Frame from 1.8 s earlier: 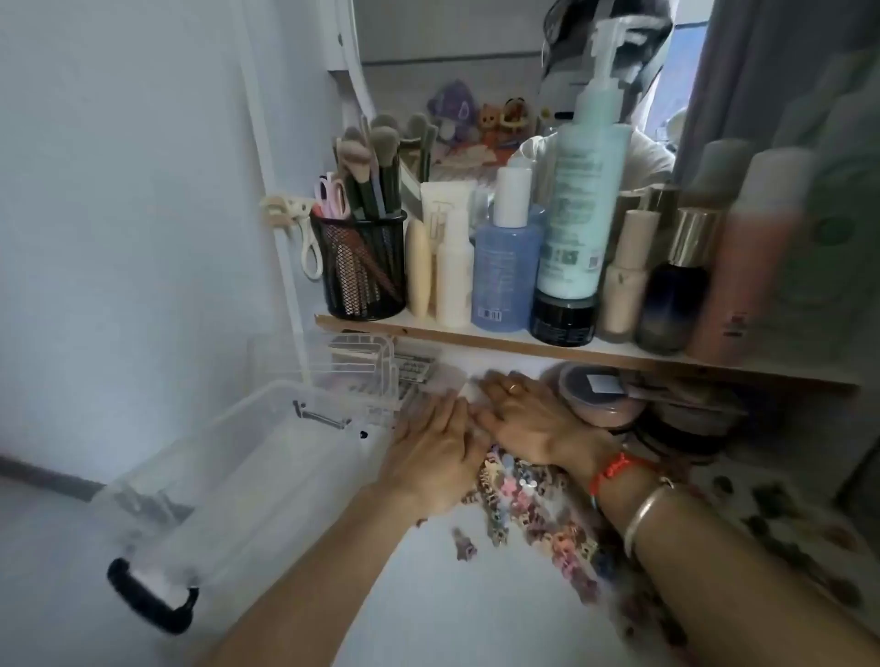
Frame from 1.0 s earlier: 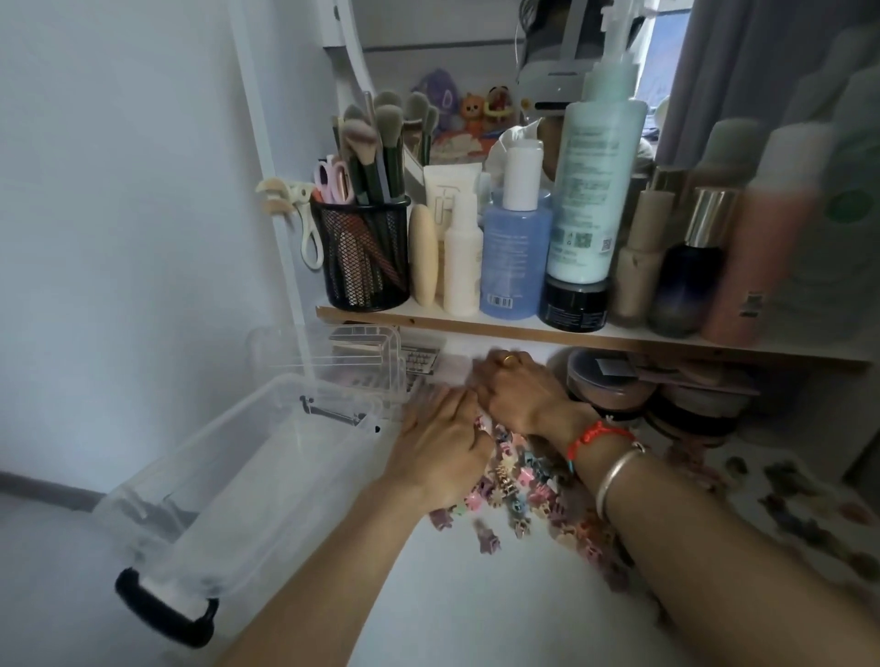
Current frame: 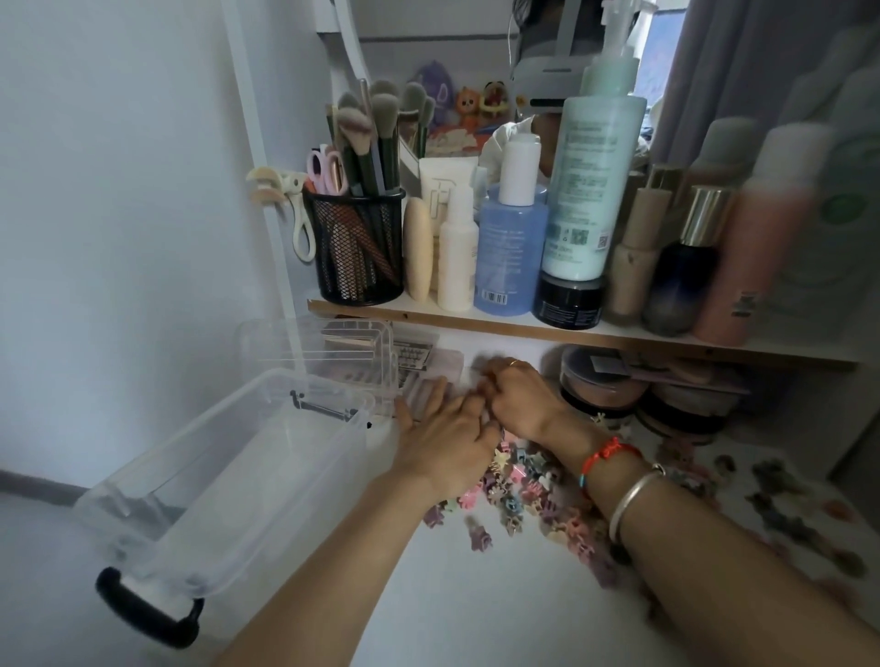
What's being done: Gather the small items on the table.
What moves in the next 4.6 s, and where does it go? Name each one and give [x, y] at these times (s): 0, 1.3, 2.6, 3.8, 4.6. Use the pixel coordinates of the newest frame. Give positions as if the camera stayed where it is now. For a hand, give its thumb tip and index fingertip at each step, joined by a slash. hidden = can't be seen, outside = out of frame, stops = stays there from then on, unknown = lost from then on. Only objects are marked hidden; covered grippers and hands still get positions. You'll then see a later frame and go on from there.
pile of small colorful hair clips: [523, 484] [545, 500] [688, 573] [746, 586] [733, 600]
left hand: [488, 415]/[485, 391] [491, 404]/[489, 384] [619, 425]/[616, 423] [637, 451]/[607, 415] outside/[722, 505]
right hand: [486, 383]/[478, 380] [491, 392]/[490, 364] [614, 433]/[586, 439] [666, 438]/[633, 428] [706, 474]/[677, 450]

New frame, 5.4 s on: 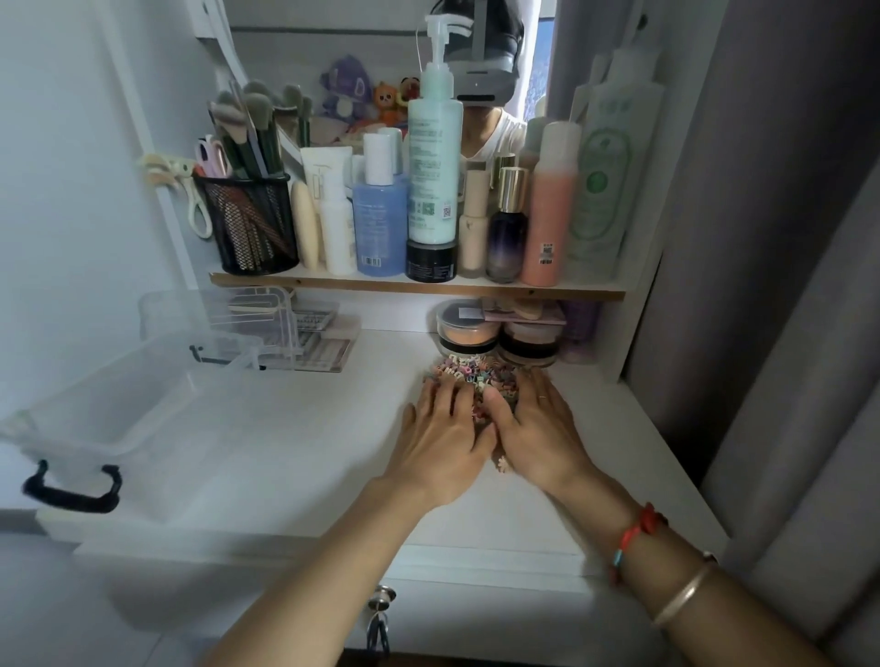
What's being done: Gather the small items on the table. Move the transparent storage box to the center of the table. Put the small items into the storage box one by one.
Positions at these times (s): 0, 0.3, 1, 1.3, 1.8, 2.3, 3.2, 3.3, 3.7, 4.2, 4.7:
transparent storage box with black handles: [140, 415] [140, 415] [140, 415] [140, 415] [208, 411] [336, 400] [348, 396] [350, 397] [352, 393] [345, 396] [352, 393]
pile of small colorful hair clips: [481, 392] [479, 393] [471, 413] [461, 414] stops
left hand: [488, 417]/[470, 371] [466, 395]/[451, 359] [386, 345]/[381, 324] [254, 346]/[262, 312] [168, 368]/[176, 360] [270, 363]/[293, 363] [297, 348]/[316, 353] [295, 348]/[317, 351] [297, 337]/[318, 335] [287, 343]/[309, 338] [297, 338]/[317, 336]
right hand: [487, 388]/[515, 364] [469, 397]/[495, 355] [433, 386]/[427, 356] [391, 432]/[385, 430] [399, 425]/[396, 433] [360, 332]/[346, 334] [371, 340]/[371, 340] [414, 357]/[406, 364] [409, 392]/[417, 403] [364, 324]/[356, 323] [415, 381]/[412, 385]

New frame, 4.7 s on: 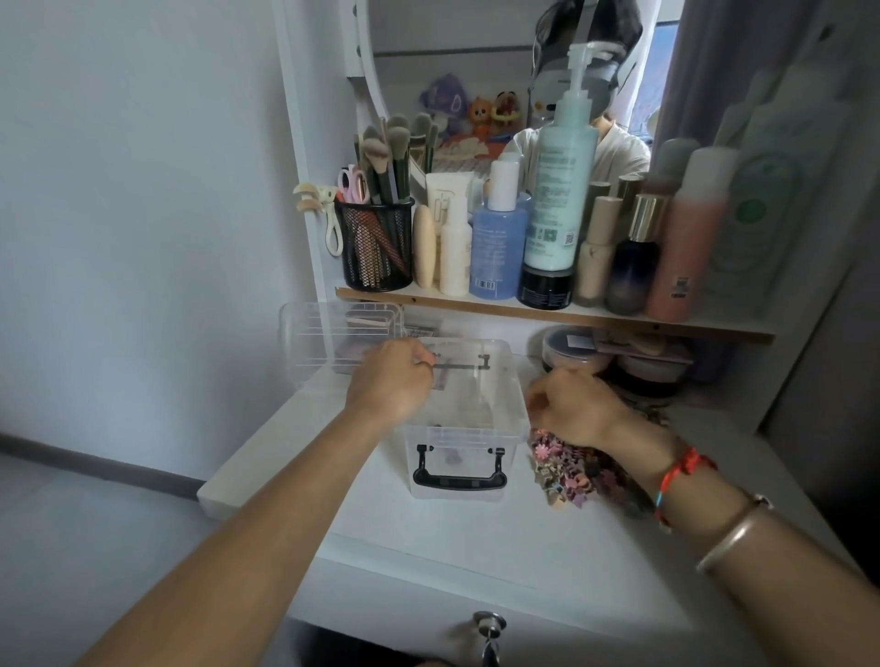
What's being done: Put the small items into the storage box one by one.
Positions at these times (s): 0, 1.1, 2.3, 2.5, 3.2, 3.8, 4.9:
right hand: [523, 410]/[518, 412] [518, 402]/[504, 420] [489, 326]/[484, 330] [531, 396]/[527, 401] [534, 416]/[520, 417] [531, 420]/[529, 424] [505, 345]/[516, 372]

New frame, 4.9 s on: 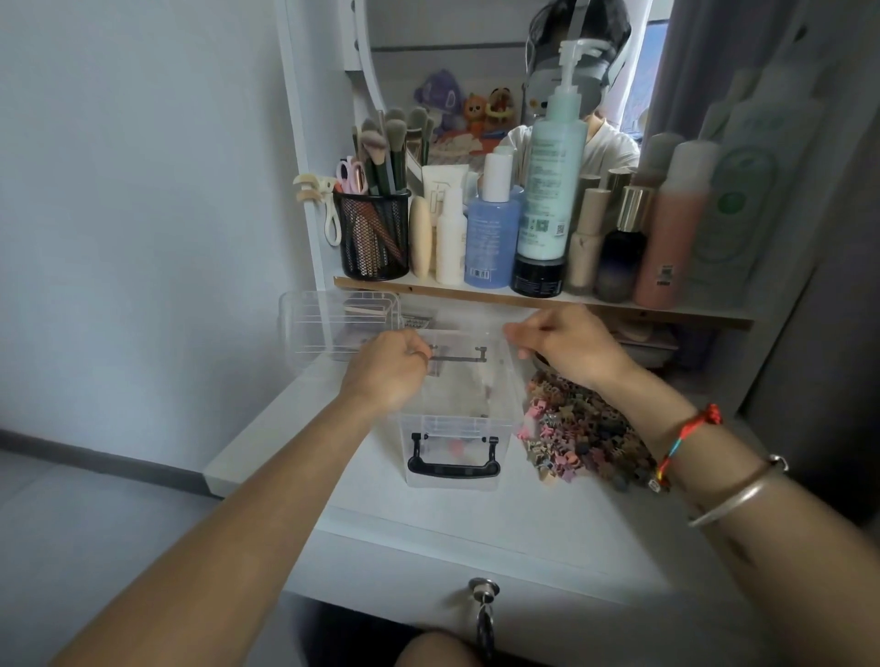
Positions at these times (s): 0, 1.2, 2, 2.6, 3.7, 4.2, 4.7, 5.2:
left hand: [412, 350]/[430, 352] [399, 347]/[417, 350] [418, 349]/[435, 353] stops
right hand: [499, 330]/[509, 355] [480, 334]/[474, 333] [499, 353]/[502, 349] [528, 349]/[525, 351] [515, 326]/[512, 330] [497, 355]/[490, 332] [537, 458]/[531, 460] [495, 338]/[489, 340]

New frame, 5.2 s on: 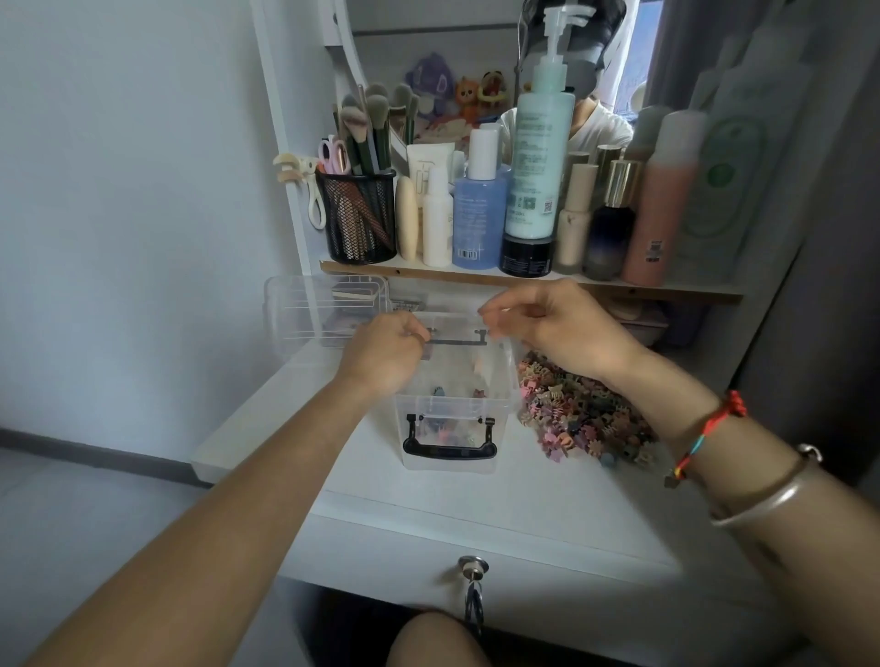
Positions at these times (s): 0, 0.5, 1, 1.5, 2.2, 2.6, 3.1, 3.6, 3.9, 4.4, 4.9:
right hand: [481, 317]/[475, 319] [522, 428]/[515, 424] [500, 315]/[498, 302] [510, 338]/[498, 342] [520, 383]/[508, 391] [520, 300]/[509, 311] [526, 375]/[515, 379] [527, 334]/[517, 335] [523, 373]/[517, 375] [496, 287]/[499, 296] [526, 373]/[506, 380]

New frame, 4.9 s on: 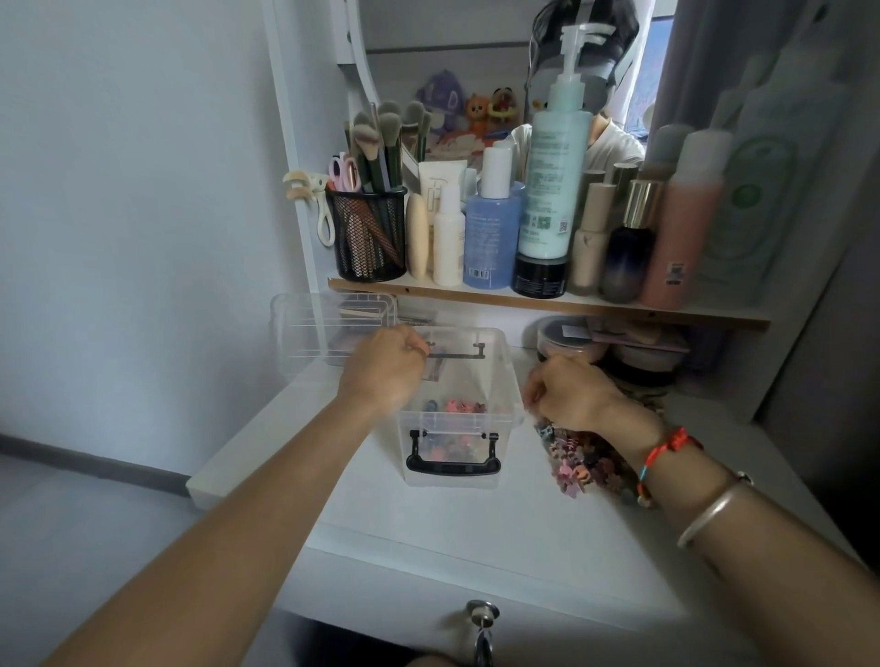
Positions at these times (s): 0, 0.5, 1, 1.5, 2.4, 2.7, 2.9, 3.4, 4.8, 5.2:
left hand: [409, 347]/[430, 350] [418, 342]/[437, 349] [419, 343]/[439, 348] [421, 344]/[440, 349] [422, 341]/[438, 349] [425, 341]/[442, 350] [428, 343]/[445, 350] stops
right hand: [539, 398]/[518, 405] [544, 359]/[532, 363] [542, 377]/[524, 384] [481, 337]/[476, 337] [536, 377]/[524, 385] [518, 322]/[507, 313] [509, 311]/[503, 314] [539, 378]/[521, 386] [538, 348]/[527, 350] [548, 374]/[529, 380]

